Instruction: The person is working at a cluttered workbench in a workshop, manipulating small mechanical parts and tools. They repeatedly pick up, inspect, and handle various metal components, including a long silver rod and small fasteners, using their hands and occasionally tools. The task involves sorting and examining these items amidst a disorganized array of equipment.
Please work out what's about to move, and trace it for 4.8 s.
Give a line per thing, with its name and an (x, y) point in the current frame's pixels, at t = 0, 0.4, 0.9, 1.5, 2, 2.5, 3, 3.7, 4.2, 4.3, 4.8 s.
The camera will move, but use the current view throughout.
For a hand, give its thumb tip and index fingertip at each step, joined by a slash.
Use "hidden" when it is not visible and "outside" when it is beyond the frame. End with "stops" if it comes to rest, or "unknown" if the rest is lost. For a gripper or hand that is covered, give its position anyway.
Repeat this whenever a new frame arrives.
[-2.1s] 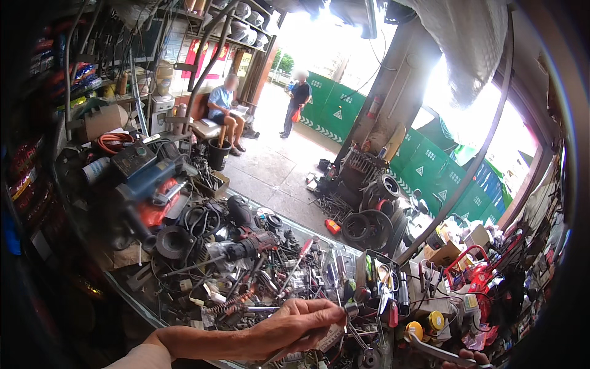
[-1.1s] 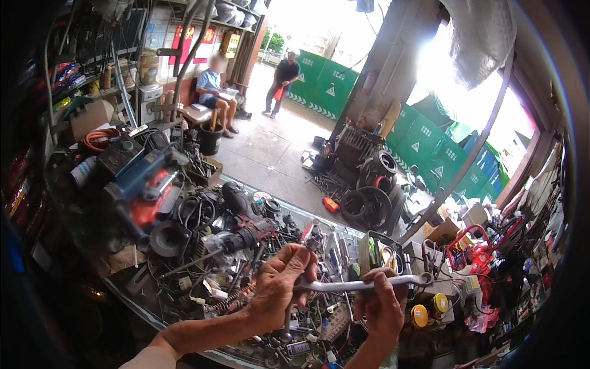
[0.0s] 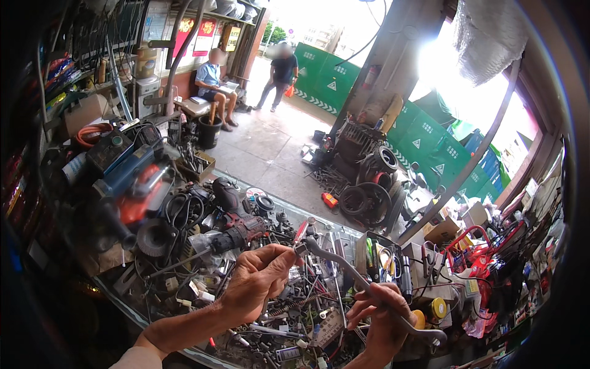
silver offset ring wrench: (369, 288) (355, 297) (342, 268) (356, 274) (335, 261) (350, 276) (336, 257) (361, 278) (349, 265) (347, 262) (352, 292)
long metal bolt with nut: (297, 252) (290, 249) (292, 266) (292, 266) (282, 243) (288, 277) (278, 230) (298, 283) (283, 235) (282, 233) (308, 325)
left hand: (290, 254)/(298, 263) (288, 251)/(296, 254) (284, 267)/(301, 272) (293, 268)/(287, 269) (275, 245)/(287, 251) (290, 278)/(281, 279) (272, 235)/(284, 235) (298, 283)/(294, 281) (278, 238)/(288, 237) (275, 236)/(287, 236) (301, 322)/(309, 320)
right hand: (380, 309)/(375, 282) (359, 316)/(353, 285) (371, 269)/(350, 258) (378, 269)/(359, 270) (361, 265)/(342, 258) (369, 261)/(356, 272) (371, 269)/(349, 273) (379, 265)/(367, 269) (368, 278)/(350, 272) (373, 275)/(348, 276) (366, 262)/(351, 269)

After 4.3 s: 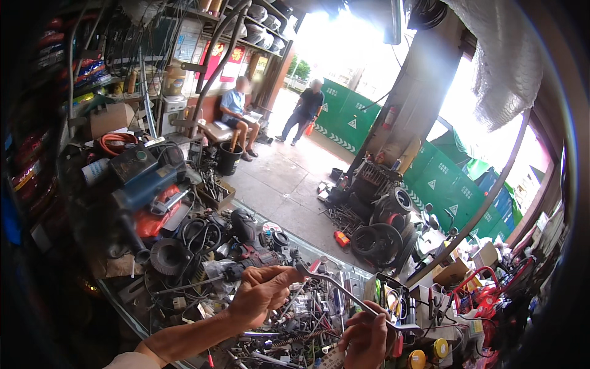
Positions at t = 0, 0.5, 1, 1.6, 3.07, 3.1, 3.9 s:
silver offset ring wrench: (358, 302) (358, 330) (366, 318) (355, 305) (367, 329) (368, 328) (364, 312)
long metal bolt with nut: (299, 270) (313, 357) (306, 285) (302, 277) (317, 352) (318, 353) (303, 276)
left hand: (292, 273)/(304, 274) (307, 354)/(315, 352) (305, 291)/(305, 289) (296, 279)/(306, 278) (312, 352)/(312, 354) (312, 352)/(311, 353) (298, 281)/(309, 276)
right hand: (381, 315)/(357, 315) (375, 303)/(360, 308) (376, 322)/(368, 309) (380, 307)/(366, 314) (385, 303)/(375, 309) (386, 303)/(375, 309) (393, 329)/(375, 309)

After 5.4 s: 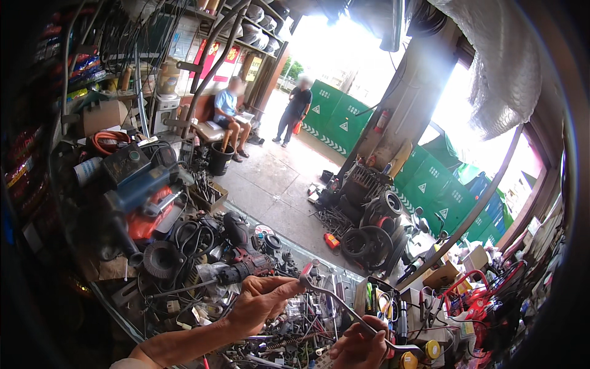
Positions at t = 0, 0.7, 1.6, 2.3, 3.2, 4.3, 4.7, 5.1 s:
silver offset ring wrench: (359, 318) (360, 334) (355, 317) (358, 324) (380, 330) (298, 359) (297, 352) (297, 352)
long metal bolt with nut: (301, 282) (303, 362) (302, 285) (298, 340) (303, 286) (311, 324) (314, 330) (318, 328)
left hand: (295, 285)/(304, 282) (303, 360)/(302, 357) (294, 291)/(304, 286) (298, 342)/(293, 337) (297, 288)/(304, 280) (313, 327)/(313, 326) stops
right hand: (383, 329)/(364, 314) (378, 307)/(359, 322) (389, 323)/(359, 308) (362, 312)/(357, 313) (372, 328)/(379, 318) (306, 354)/(300, 340) (347, 327)/(352, 312) (331, 335)/(330, 320)

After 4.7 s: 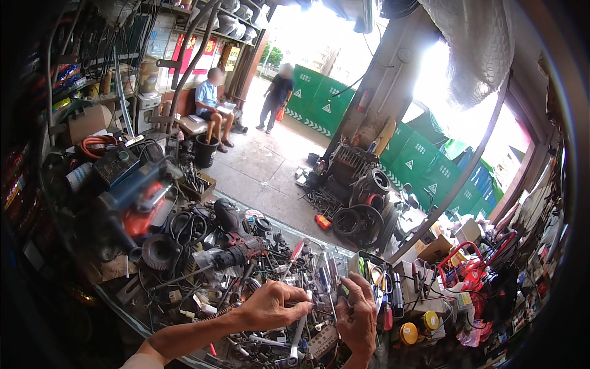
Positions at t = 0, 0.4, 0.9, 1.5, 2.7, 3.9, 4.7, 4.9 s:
long metal bolt with nut: (311, 304) (314, 301) (320, 304) (320, 301) (323, 302) (320, 304) stops
right hand: (342, 299)/(345, 284) (327, 307)/(325, 292) (329, 295)/(323, 303) (329, 296)/(324, 297) (330, 300)/(326, 297) (328, 297)/(321, 305) (325, 303)/(322, 298) (325, 299)/(318, 305)

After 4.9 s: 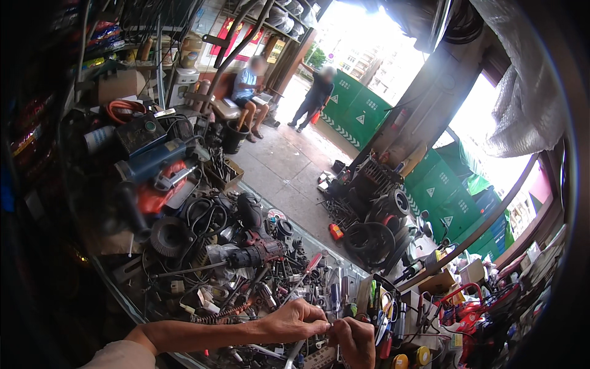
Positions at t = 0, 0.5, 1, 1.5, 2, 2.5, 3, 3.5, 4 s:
left hand: (327, 327)/(325, 331) (326, 327)/(325, 331) (325, 327)/(325, 331) (325, 328)/(323, 333) (325, 327)/(324, 332) (324, 327)/(322, 332) (320, 324)/(320, 328) stops
right hand: (338, 322)/(330, 326) (339, 324)/(331, 327) (331, 332)/(332, 319) (337, 324)/(332, 329) (335, 328)/(330, 328) (333, 330)/(332, 325) (327, 329)/(330, 322) (328, 327)/(332, 315) (334, 320)/(330, 315)

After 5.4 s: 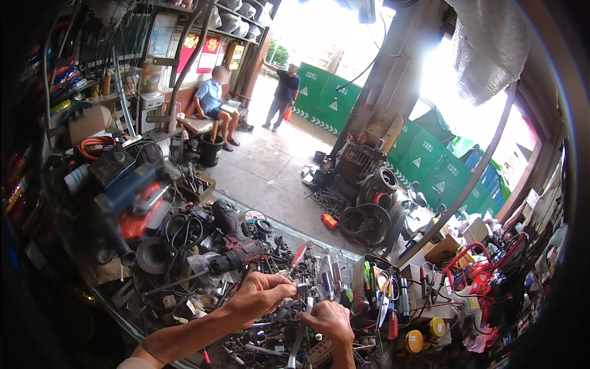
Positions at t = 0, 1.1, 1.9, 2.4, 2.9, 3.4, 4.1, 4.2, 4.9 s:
silver offset ring wrench: (301, 332) (307, 321) (352, 293) (385, 309) (351, 336) (353, 335) (327, 347) (327, 348) (326, 353)
long metal bolt with nut: (301, 289) (287, 277) (292, 276) (310, 301) (311, 304) (309, 302) (314, 311) (313, 313) (316, 319)
left hand: (293, 289)/(297, 296) (280, 277)/(286, 283) (283, 277)/(288, 286) (302, 299)/(305, 308) (304, 303)/(307, 312) (306, 300)/(308, 309) (308, 311)/(311, 317) (308, 312)/(311, 318) (307, 325)/(310, 319)
right hand: (300, 315)/(318, 320) (315, 297)/(312, 310) (360, 265)/(353, 275) (424, 301)/(409, 302) (382, 318)/(362, 317) (340, 341)/(335, 333) (320, 347)/(318, 338) (320, 348)/(317, 340) (321, 357)/(306, 356)

